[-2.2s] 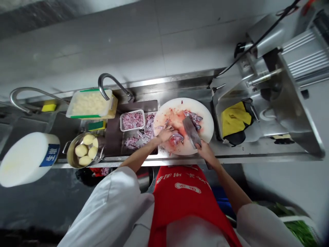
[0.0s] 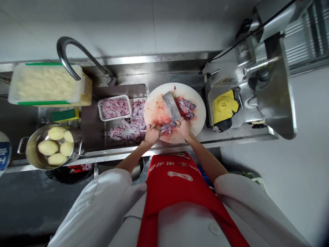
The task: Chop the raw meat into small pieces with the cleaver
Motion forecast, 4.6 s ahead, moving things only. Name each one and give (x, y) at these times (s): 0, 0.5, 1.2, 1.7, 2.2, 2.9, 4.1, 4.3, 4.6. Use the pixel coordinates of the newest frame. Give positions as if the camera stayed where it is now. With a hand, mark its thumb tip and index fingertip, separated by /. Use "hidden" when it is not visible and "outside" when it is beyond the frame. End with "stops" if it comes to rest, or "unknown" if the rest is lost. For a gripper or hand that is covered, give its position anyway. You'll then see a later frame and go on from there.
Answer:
steel cleaver: (172, 108) (172, 106) (169, 113) (183, 104) (183, 115) (169, 100) (182, 110) (184, 112) (179, 109)
bunch of raw meat strips: (166, 128) (166, 128) (163, 130) (118, 131) (162, 118) (154, 129) (159, 116) (166, 118) (160, 123)
left hand: (163, 132)/(161, 131) (162, 131)/(160, 129) (158, 134)/(157, 133) (118, 133)/(116, 133) (162, 121)/(158, 112) (147, 138)/(145, 137) (161, 122)/(159, 107) (165, 124)/(164, 116) (160, 128)/(157, 126)
right hand: (177, 121)/(178, 120) (177, 120)/(179, 118) (174, 127)/(176, 126) (188, 114)/(189, 113) (188, 127)/(189, 126) (174, 120)/(175, 119) (186, 122)/(188, 120) (188, 124)/(189, 122) (184, 123)/(185, 121)

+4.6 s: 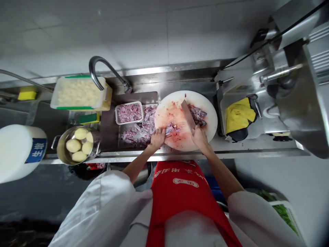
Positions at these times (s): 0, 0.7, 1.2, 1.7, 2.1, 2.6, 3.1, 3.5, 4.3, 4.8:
steel cleaver: (189, 117) (166, 109) (192, 114) (187, 119) (190, 122) (184, 119) (179, 113) (179, 108) (176, 123) (172, 117)
bunch of raw meat strips: (169, 130) (166, 130) (162, 118) (145, 128) (147, 122) (174, 131) (173, 131) stops
left hand: (169, 134)/(166, 132) (159, 133)/(161, 130) (161, 121)/(161, 119) (148, 128)/(141, 122) (155, 123)/(146, 121) (171, 139)/(170, 134) (171, 140)/(170, 138) (171, 140)/(170, 137) (174, 136)/(174, 129) (170, 138)/(170, 135)
right hand: (193, 131)/(195, 128) (174, 124)/(176, 123) (196, 126)/(198, 125) (192, 135)/(192, 134) (195, 134)/(196, 132) (190, 133)/(191, 132) (185, 128)/(186, 129) (184, 126)/(187, 125) (183, 136)/(184, 134) (179, 132)/(181, 132)

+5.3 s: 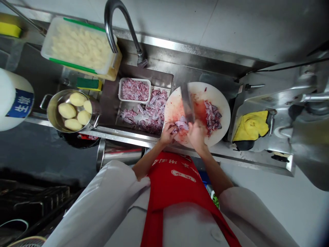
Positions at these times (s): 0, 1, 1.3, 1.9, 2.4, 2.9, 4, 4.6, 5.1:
steel cleaver: (188, 104) (184, 112) (189, 118) (180, 117) (210, 132) (195, 128) (184, 125) (186, 112) (206, 133)
bunch of raw meat strips: (179, 126) (177, 127) (177, 128) (171, 125) (186, 119) (178, 129) (176, 129) (182, 127) (194, 125)
left hand: (177, 131)/(177, 128) (175, 131)/(174, 129) (172, 130)/(172, 130) (164, 127)/(164, 126) (186, 114)/(188, 108) (180, 134)/(177, 129) (175, 131)/(175, 129) (182, 133)/(183, 128) (199, 128)/(199, 119)
right hand: (190, 125)/(192, 124) (187, 129)/(188, 128) (192, 132)/(192, 132) (183, 135)/(185, 130) (209, 147)/(209, 147) (199, 144)/(200, 143) (192, 140)/(193, 139) (191, 129)/(191, 127) (204, 144)/(206, 147)

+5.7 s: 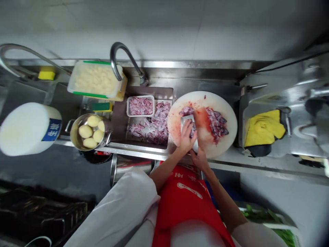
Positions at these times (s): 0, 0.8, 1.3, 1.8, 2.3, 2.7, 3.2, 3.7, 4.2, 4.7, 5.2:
steel cleaver: (189, 131) (215, 145) (218, 143) (191, 122) (190, 116) (207, 125) (196, 120) (198, 108) (199, 123) (188, 125) (181, 122)
bunch of raw meat strips: (189, 126) (190, 112) (200, 130) (188, 133) (183, 131) (189, 119) (190, 130) (184, 131) (184, 131) (184, 131) (180, 134)
left hand: (193, 131)/(192, 123) (188, 118)/(192, 116) (195, 125)/(193, 122) (179, 132)/(179, 130) (179, 127)/(177, 126) (188, 122)/(190, 121) (186, 138)/(186, 133) (180, 138)/(181, 137) (180, 138)/(180, 138) (178, 139)/(179, 139) (182, 137)/(183, 136)
right hand: (188, 147)/(186, 145) (211, 161)/(211, 162) (218, 159)/(216, 159) (199, 138)/(200, 134) (198, 132)/(199, 130) (211, 140)/(212, 138) (202, 140)/(202, 137) (202, 130)/(203, 129) (203, 142)/(204, 139) (193, 141)/(193, 139) (189, 138)/(189, 137)

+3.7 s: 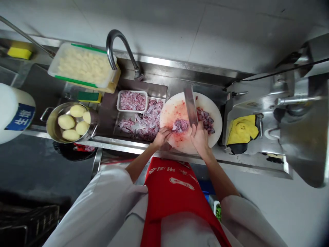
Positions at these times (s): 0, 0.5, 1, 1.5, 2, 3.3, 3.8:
steel cleaver: (191, 106) (191, 121) (180, 122) (174, 119) (211, 133) (188, 124) (186, 119)
bunch of raw meat strips: (180, 126) (180, 126) (180, 126) (172, 130) (188, 126) (182, 131) (179, 130)
left hand: (172, 134)/(173, 133) (171, 134)/(172, 134) (170, 135)/(170, 136) (173, 133)/(175, 133) (186, 127)/(190, 128) (181, 131)/(182, 130) (184, 135)/(184, 125)
right hand: (193, 127)/(194, 126) (193, 138)/(194, 136) (184, 137)/(185, 136) (180, 135)/(181, 134) (209, 149)/(209, 149) (189, 139)/(189, 140) (187, 137)/(187, 136)

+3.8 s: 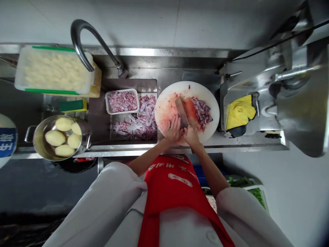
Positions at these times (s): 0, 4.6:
steel cleaver: (182, 113) (204, 126)
bunch of raw meat strips: (177, 126) (184, 120)
right hand: (186, 131)/(186, 129) (207, 139)/(207, 140)

